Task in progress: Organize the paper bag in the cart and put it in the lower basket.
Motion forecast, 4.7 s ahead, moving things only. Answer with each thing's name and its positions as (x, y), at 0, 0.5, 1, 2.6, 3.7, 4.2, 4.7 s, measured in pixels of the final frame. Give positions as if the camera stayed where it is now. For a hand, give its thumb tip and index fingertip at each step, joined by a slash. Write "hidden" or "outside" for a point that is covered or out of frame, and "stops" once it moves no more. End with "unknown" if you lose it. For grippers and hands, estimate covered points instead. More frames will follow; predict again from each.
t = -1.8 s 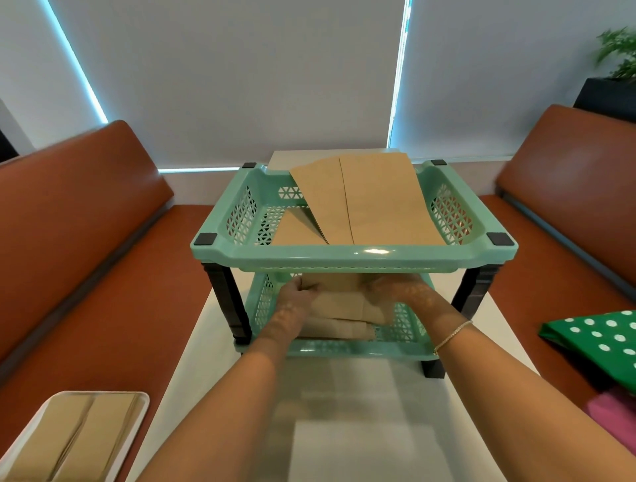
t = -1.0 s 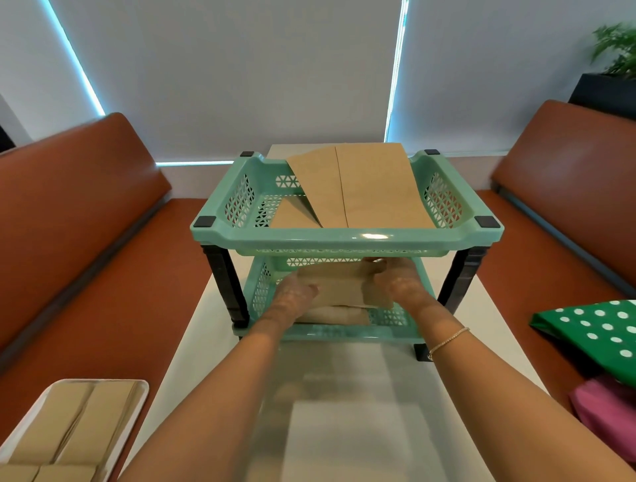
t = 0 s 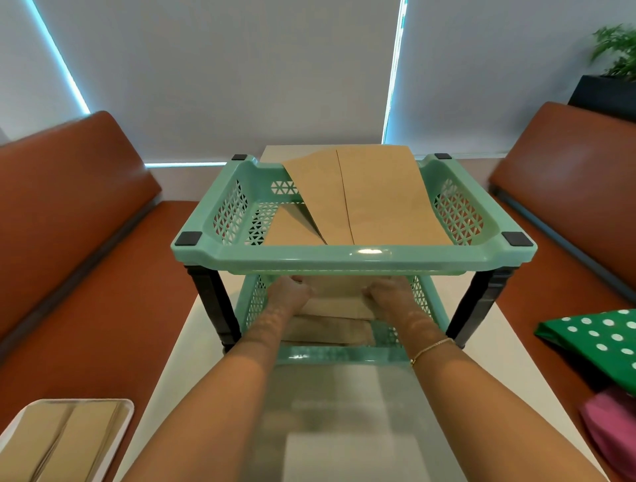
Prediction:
small brown paper bag stack: (338, 296) (341, 292) (360, 296) (386, 305) hidden (377, 313) (376, 325)
small brown paper bag stack: (330, 331) (330, 331) (330, 331) (337, 323) hidden hidden (326, 302)
left hand: (314, 289)/(307, 287) (304, 284)/(302, 283) (307, 290)/(288, 282) (318, 314)/(300, 308) unknown
right hand: (365, 290)/(365, 286) (374, 287)/(375, 282) (365, 298)/(370, 291) (400, 293)/(401, 284) unknown

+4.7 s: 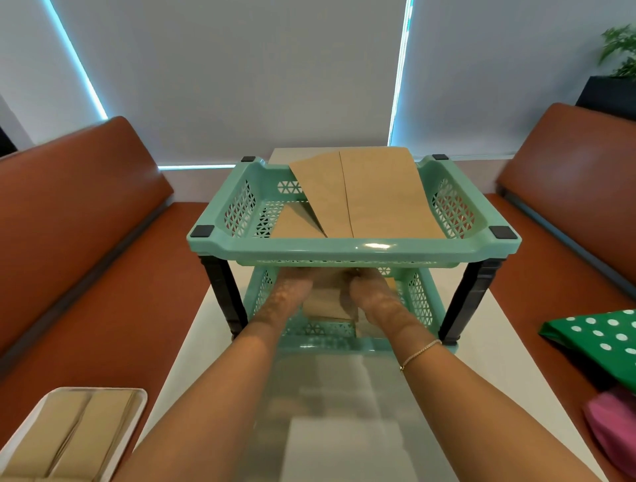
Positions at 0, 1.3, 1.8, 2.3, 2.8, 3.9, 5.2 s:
small brown paper bag stack: (370, 318) (370, 318) (370, 318) (371, 313) (377, 307) stops
small brown paper bag stack: (329, 295) (312, 304) (312, 303) (315, 310) stops
bunch of large brown paper bags: (362, 196) (362, 196) (362, 196) (362, 196) (362, 196) (354, 196) (352, 150)
left hand: (305, 283)/(303, 276) (313, 319)/(289, 306) (311, 327)/(293, 319) (323, 301)/(314, 294) (356, 316)/(357, 316) (323, 200)/(313, 201) (321, 148)/(312, 140)
right hand: (353, 284)/(343, 279) (326, 313)/(328, 316) (323, 315)/(328, 318) (352, 300)/(351, 294) (369, 316)/(357, 309) (379, 215)/(397, 208) (390, 173)/(390, 161)

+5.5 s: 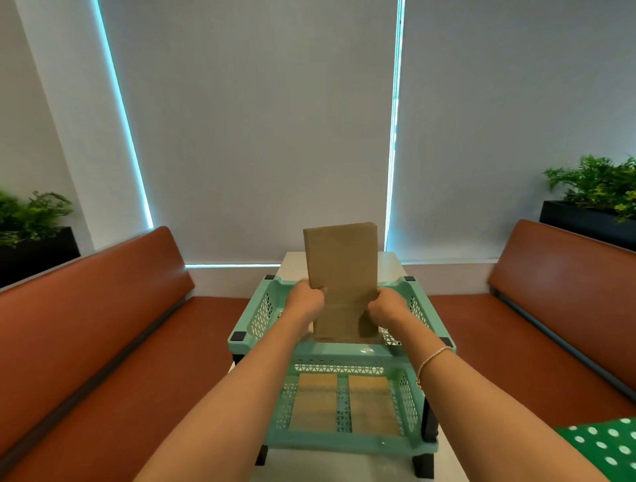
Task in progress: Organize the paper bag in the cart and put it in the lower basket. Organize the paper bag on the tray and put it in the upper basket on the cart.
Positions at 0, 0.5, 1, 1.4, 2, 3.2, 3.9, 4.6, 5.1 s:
bunch of large brown paper bags: (343, 282) (338, 303) (333, 328) (338, 310) (338, 305) (335, 327) (341, 326) (348, 317) (348, 317)
left hand: (324, 288)/(319, 281) (299, 297)/(291, 286) (287, 329)/(280, 324) (298, 316)/(280, 306) (289, 304)/(288, 299) (293, 335)/(283, 335) (299, 329)/(288, 320) (178, 305)/(182, 288) (11, 438)/(13, 424)
right hand: (374, 304)/(371, 301) (382, 287)/(371, 281) (358, 325)/(372, 319) (378, 307)/(373, 305) (382, 303)/(380, 300) (370, 332)/(378, 332) (376, 325)/(375, 328) (240, 313)/(234, 307) (79, 431)/(79, 422)

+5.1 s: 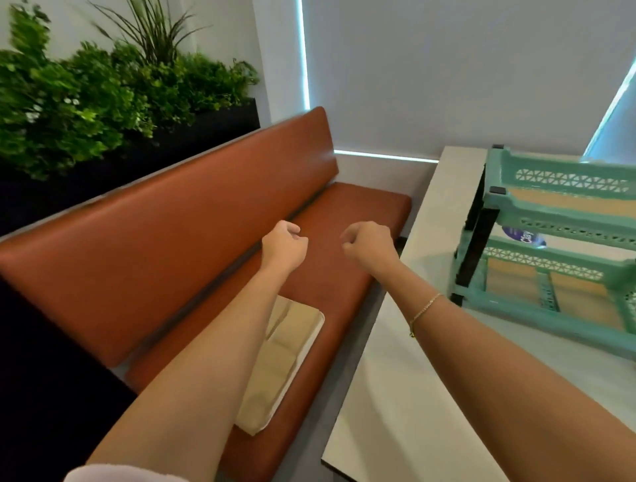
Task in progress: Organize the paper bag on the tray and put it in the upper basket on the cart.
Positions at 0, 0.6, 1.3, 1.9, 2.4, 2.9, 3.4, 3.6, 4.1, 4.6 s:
thick stack of brown paper bags: (262, 390) (262, 390) (259, 395) (260, 396) (262, 352) (297, 293) (443, 232) (532, 187) (566, 120) (545, 143)
left hand: (303, 233)/(298, 226) (239, 335)/(241, 334) (258, 372)/(255, 361) (257, 379)/(254, 366) (264, 350)/(257, 339) (301, 299)/(294, 291) (422, 241)/(415, 217) (486, 185)/(436, 143) (567, 78)/(538, 108) (546, 102)/(518, 134)
right hand: (346, 241)/(339, 236) (286, 338)/(292, 333) (268, 370)/(291, 357) (264, 372)/(286, 373) (270, 330)/(274, 320) (304, 265)/(316, 253) (458, 197)/(451, 135) (552, 157)/(577, 104) (607, 121)/(599, 134) (566, 127)/(584, 132)

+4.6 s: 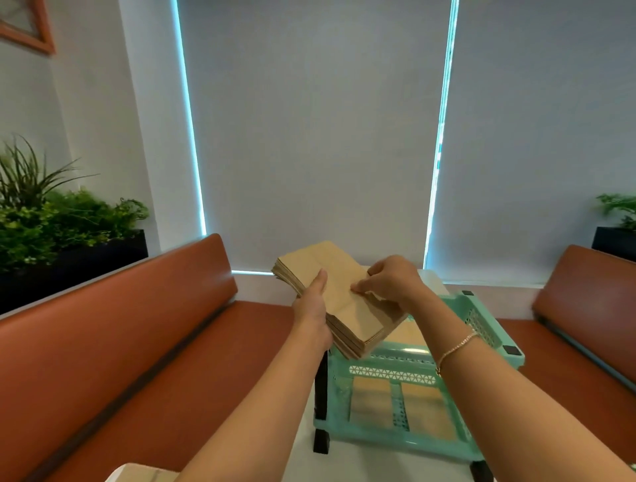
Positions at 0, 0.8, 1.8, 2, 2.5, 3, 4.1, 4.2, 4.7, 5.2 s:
thick stack of brown paper bags: (339, 295) (364, 281) (331, 268) (328, 258) (325, 249) (327, 249) (352, 253) (354, 254) (353, 252) (348, 256)
thin bundle of brown paper bags: hidden (372, 270) (400, 318) (395, 325) (388, 332) (384, 329) (393, 329) stops
left hand: (334, 267)/(333, 281) (328, 258)/(343, 274) (294, 251)/(297, 266) (294, 243)/(301, 258) (298, 238)/(307, 249) (303, 239)/(310, 252) (313, 245)/(331, 254) (315, 244)/(333, 251) (313, 246)/(331, 253) (311, 247)/(326, 258)
right hand: (349, 284)/(366, 283) (388, 261)/(382, 262) (404, 294)/(389, 292) (396, 306)/(383, 303) (393, 320)/(379, 321) (366, 324)/(365, 318) (362, 254)/(365, 247) (364, 257)/(366, 252) (363, 250)/(366, 250) (369, 253)/(369, 248)

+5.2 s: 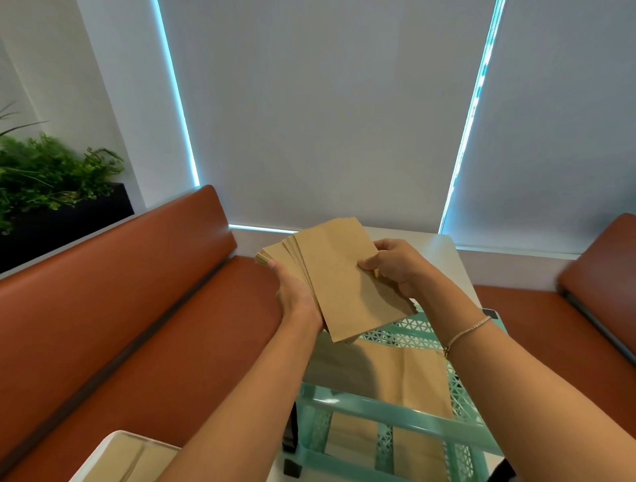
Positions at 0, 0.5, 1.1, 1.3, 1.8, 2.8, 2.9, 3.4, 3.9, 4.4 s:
thick stack of brown paper bags: (323, 281) (257, 268) (283, 269) (289, 269) (308, 270) (313, 280) (315, 280) (305, 285) (295, 294) (242, 265)
thin bundle of brown paper bags: (349, 277) (408, 347) (372, 371) (374, 370) (374, 372) (369, 376) stops
thin bundle of brown paper bags: hidden hidden hidden hidden hidden hidden hidden hidden (313, 284) (377, 334)
left hand: (277, 258)/(303, 264) (215, 256)/(229, 268) (242, 250)/(256, 261) (249, 249)/(263, 259) (267, 250)/(280, 260) (274, 256)/(286, 269) (274, 255)/(288, 267) (254, 270)/(279, 269) (246, 279)/(274, 273) (192, 258)/(210, 260)
right hand: (360, 264)/(360, 254) (409, 326)/(399, 313) (356, 355)/(353, 328) (389, 337)/(403, 327) (431, 359)/(433, 360) (427, 357)/(434, 375) (429, 344)/(435, 354) (346, 287)/(358, 283) (350, 275)/(346, 270) (414, 330)/(403, 321)

